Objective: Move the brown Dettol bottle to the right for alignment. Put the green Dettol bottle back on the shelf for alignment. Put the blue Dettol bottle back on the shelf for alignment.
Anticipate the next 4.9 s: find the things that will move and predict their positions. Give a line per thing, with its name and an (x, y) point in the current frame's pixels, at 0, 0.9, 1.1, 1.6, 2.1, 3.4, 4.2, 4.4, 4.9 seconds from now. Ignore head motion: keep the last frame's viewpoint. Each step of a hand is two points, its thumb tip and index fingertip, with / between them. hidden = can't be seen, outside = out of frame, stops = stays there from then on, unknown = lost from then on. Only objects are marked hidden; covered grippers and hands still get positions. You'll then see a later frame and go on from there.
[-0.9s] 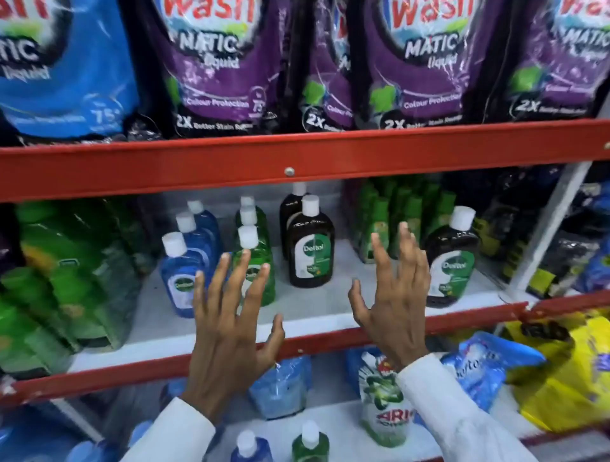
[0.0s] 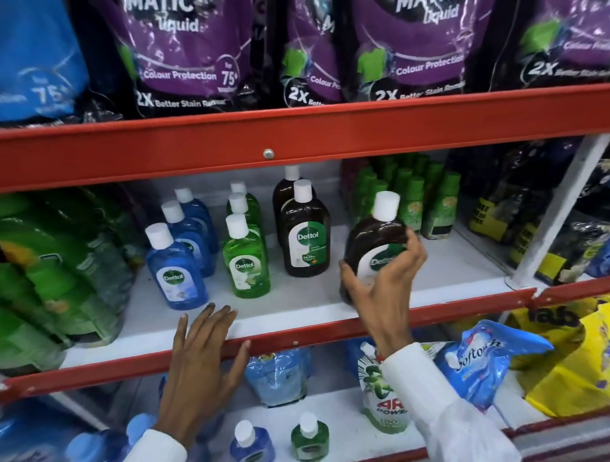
brown Dettol bottle: (376, 252) (315, 266) stops
green Dettol bottle: (310, 439) (310, 439) (306, 438) (276, 379) (239, 290) stops
blue Dettol bottle: (251, 445) (251, 445) (251, 445) (251, 445) (251, 445) (237, 443) (158, 306) (158, 304) (175, 300)
left hand: (247, 346)/(235, 318) (210, 366)/(206, 337) (210, 367)/(206, 337) (194, 370)/(194, 338) (191, 376)/(194, 339) (157, 386)/(159, 344) (127, 393)/(131, 351) (122, 367)/(121, 335) (166, 336)/(157, 319)
right hand: (343, 264)/(405, 229) (285, 395)/(286, 363) (297, 459)/(291, 406) (271, 397)/(275, 347) (231, 290)/(246, 263) (231, 459)/(231, 429) (142, 308)/(150, 275) (148, 309)/(152, 267) (186, 326)/(189, 308)

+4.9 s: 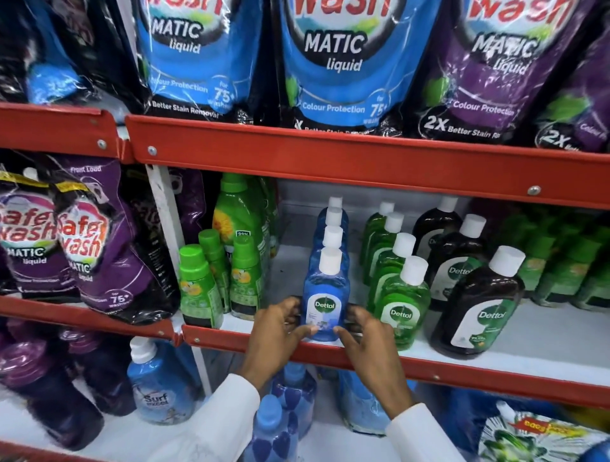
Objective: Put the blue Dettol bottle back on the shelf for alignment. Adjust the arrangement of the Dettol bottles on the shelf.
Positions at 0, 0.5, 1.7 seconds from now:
left hand: (316, 330)/(311, 312) (318, 323)/(309, 303) (412, 344)/(413, 336)
right hand: (335, 327)/(338, 310) (367, 339)/(372, 327) (470, 350)/(481, 344)

